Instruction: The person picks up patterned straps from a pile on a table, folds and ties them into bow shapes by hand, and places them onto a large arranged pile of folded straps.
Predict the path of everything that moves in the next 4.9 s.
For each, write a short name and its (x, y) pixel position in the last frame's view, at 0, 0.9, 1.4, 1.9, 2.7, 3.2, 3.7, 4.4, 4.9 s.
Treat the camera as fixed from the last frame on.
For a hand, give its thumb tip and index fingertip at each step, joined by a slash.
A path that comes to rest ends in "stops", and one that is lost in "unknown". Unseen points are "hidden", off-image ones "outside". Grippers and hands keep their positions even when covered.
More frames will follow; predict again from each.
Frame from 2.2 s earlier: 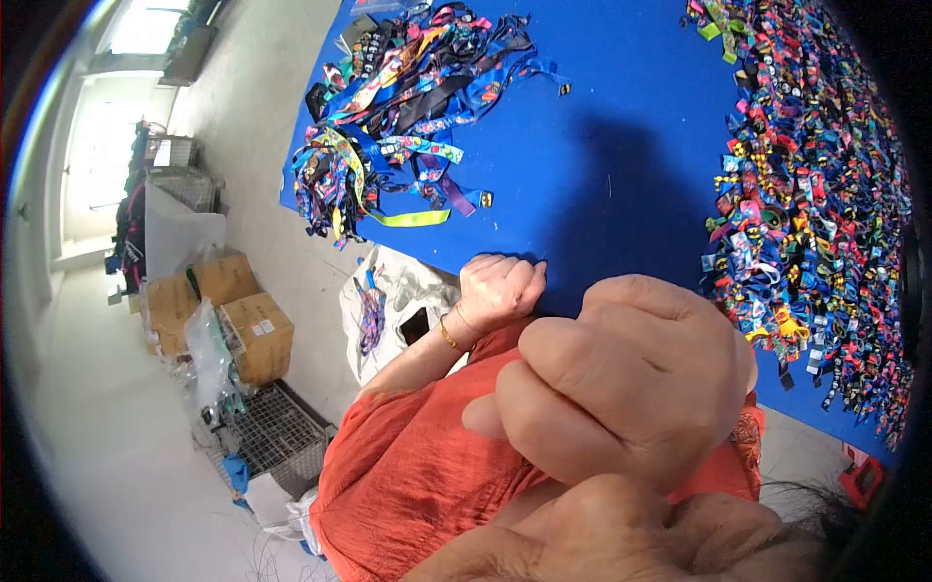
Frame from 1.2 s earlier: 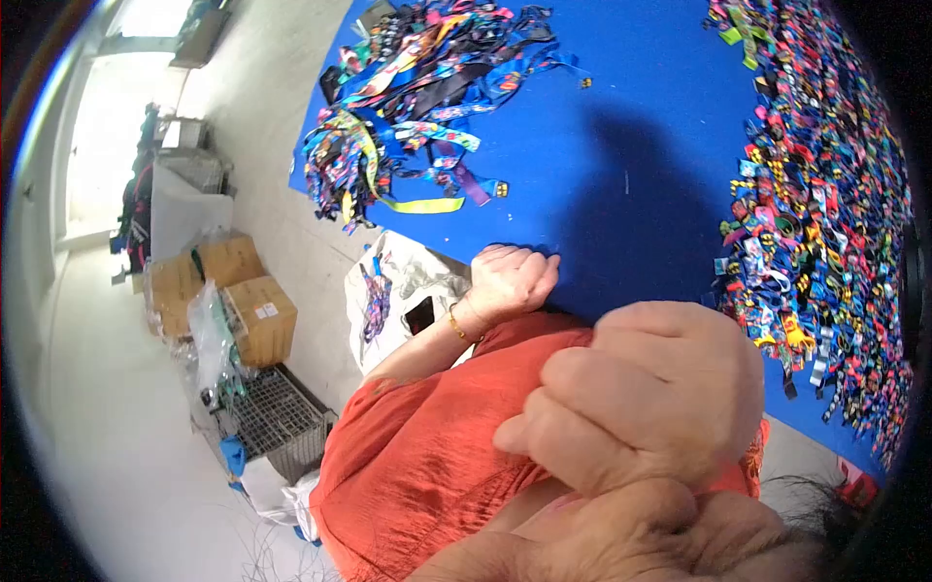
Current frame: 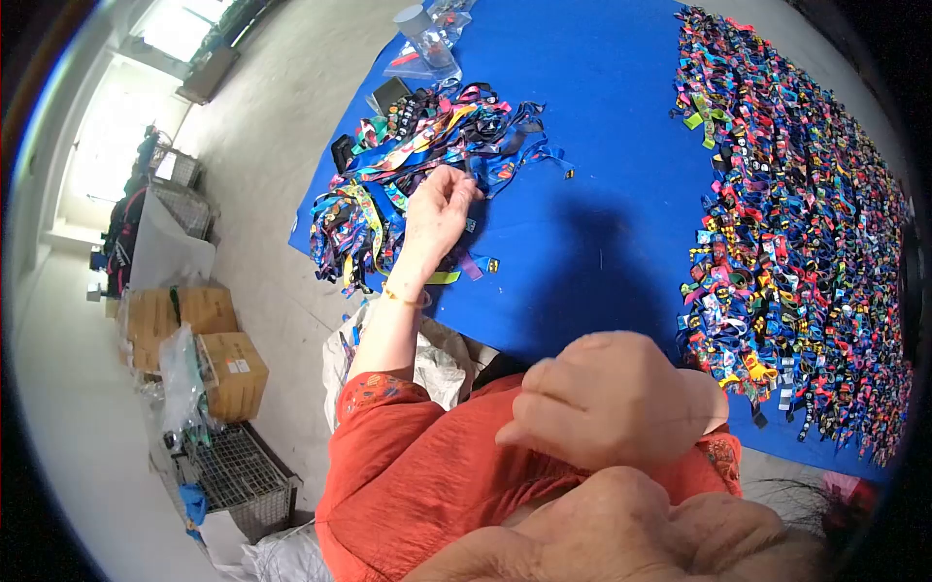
purple patterned strap: (479, 186) (574, 227) (564, 228) (553, 242) (569, 196) (583, 180) (604, 230) (604, 245) (591, 205)
left hand: (470, 179)/(468, 183) (554, 227)/(554, 232) (533, 221)/(543, 220) (538, 225)/(545, 224) (556, 189)/(559, 184) (578, 193)/(581, 191) (601, 228)/(602, 227) (607, 236)/(605, 241) (589, 213)/(592, 215)
right hand: (537, 427)/(550, 414) (619, 203)/(615, 198) (608, 217)/(601, 213) (574, 254)/(582, 247) (587, 196)/(584, 190) (593, 183)/(598, 172) (606, 211)/(614, 207) (609, 222)/(615, 226) (588, 246)/(594, 233)

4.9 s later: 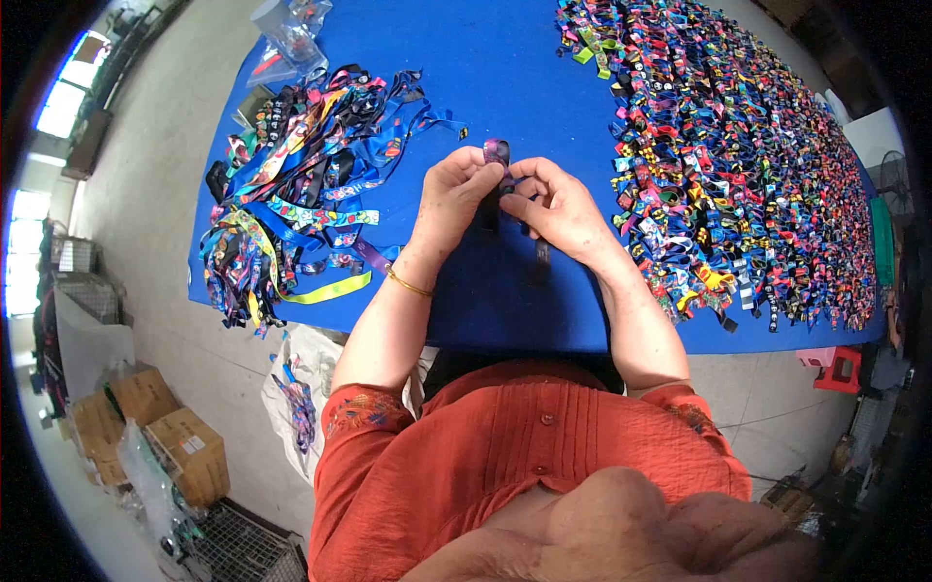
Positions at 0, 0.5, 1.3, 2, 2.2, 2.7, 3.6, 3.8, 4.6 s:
purple patterned strap: (498, 157) (498, 179) (501, 168) (505, 172) (508, 173) (503, 174) (506, 176) (509, 180) (510, 161)
left hand: (498, 167)/(501, 168) (484, 157)/(490, 160) (464, 153)/(469, 153) (485, 171)/(489, 164) (490, 175)/(492, 168) (481, 172)/(498, 161) (487, 171)/(493, 164) (494, 175)/(502, 169) (480, 153)/(484, 148)
right hand: (506, 201)/(508, 186) (511, 201)/(516, 198) (533, 175)/(521, 179) (541, 162)/(526, 172) (546, 156)/(531, 166) (536, 168)/(528, 160) (519, 183)/(518, 192) (525, 178)/(525, 194) (542, 157)/(540, 165)

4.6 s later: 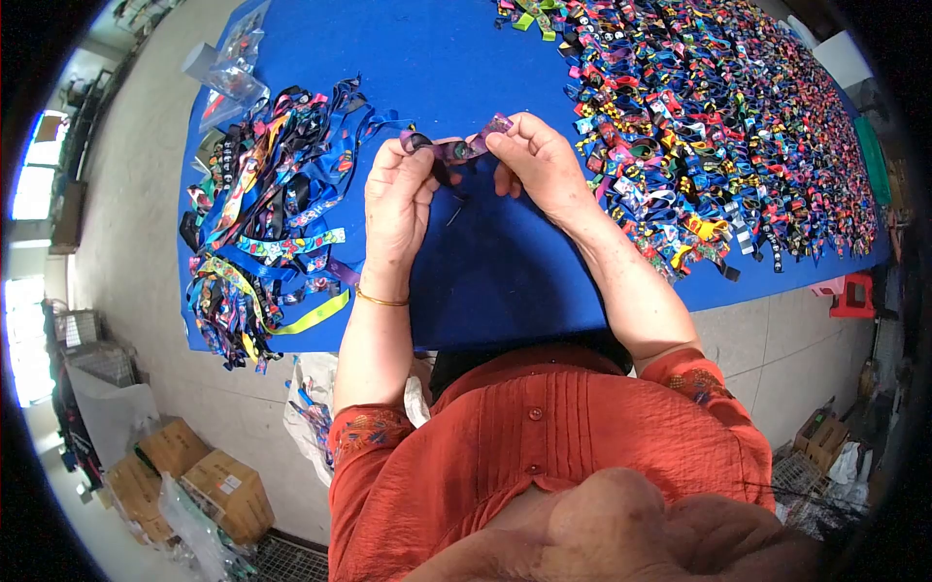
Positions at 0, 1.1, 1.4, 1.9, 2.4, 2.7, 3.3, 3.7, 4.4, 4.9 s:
purple patterned strap: (456, 150) (454, 166) (458, 168) (455, 166) (452, 168) (450, 166) (453, 176) (446, 168) stops
left hand: (422, 150)/(425, 144) (426, 154)/(439, 148) (431, 156)/(443, 148) (427, 154)/(439, 144) (433, 152)/(446, 148) (441, 156)/(452, 154) (435, 156)/(450, 153) (425, 152)/(444, 147) (432, 151)/(445, 148) (422, 150)/(437, 145)
right hand: (490, 138)/(490, 146) (478, 147)/(472, 151) (484, 147)/(479, 163) (480, 144)/(479, 162) (479, 161)/(477, 177) (479, 157)/(476, 174) (484, 148)/(477, 169) (482, 160)/(476, 176) (490, 142)/(483, 169) (481, 150)/(482, 161)

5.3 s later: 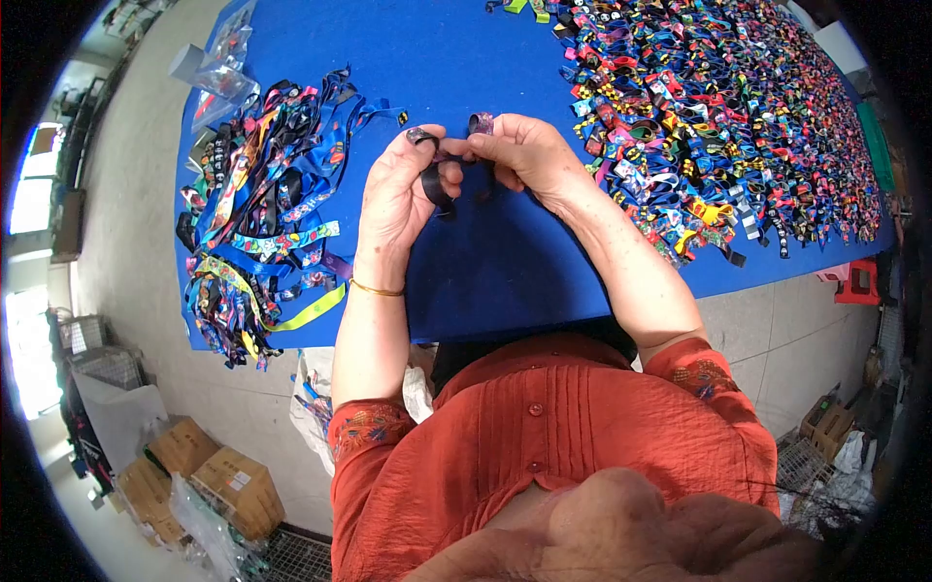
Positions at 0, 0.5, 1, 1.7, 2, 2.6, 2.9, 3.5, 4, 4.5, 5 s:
purple patterned strap: (444, 156) (439, 144) (450, 143) (456, 146) (461, 140) (460, 136) (462, 132) (456, 144) (450, 159) (456, 155) (448, 143)
left hand: (420, 138)/(438, 131) (431, 145)/(435, 144) (439, 149)/(438, 152) (461, 162)/(446, 160) (467, 160)/(450, 153) (454, 153)/(440, 151) (441, 147)/(441, 151) (457, 156)/(457, 143) (465, 156)/(457, 151) (468, 153)/(458, 153) (455, 146)/(453, 147)
right hand: (469, 139)/(474, 152) (468, 140)/(474, 150) (464, 146)/(458, 155) (471, 149)/(468, 154) (476, 144)/(473, 157) (479, 145)/(475, 137) (474, 143)/(478, 132) (478, 147)/(477, 144) (471, 146)/(478, 142) (475, 139)/(478, 148) (470, 149)/(469, 144)

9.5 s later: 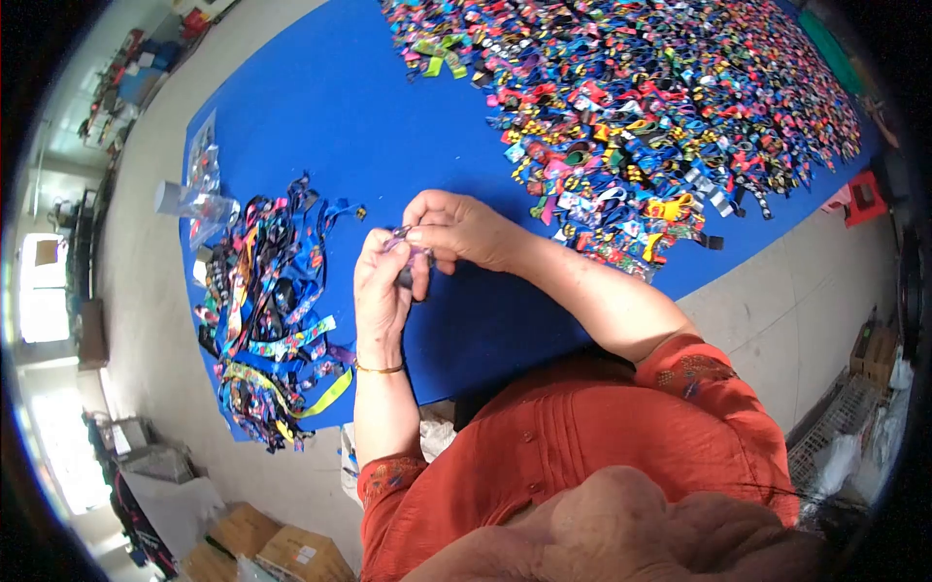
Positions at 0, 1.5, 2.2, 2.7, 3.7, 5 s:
left hand: (400, 239)/(400, 247) (418, 256)/(393, 264) (420, 256)/(391, 267) (416, 262)/(387, 269) (417, 250)/(393, 264) (414, 255)/(402, 268)
right hand: (412, 236)/(408, 233) (425, 245)/(417, 236) (429, 248)/(417, 233) (426, 255)/(410, 233) (423, 257)/(415, 229) (425, 241)/(433, 251)

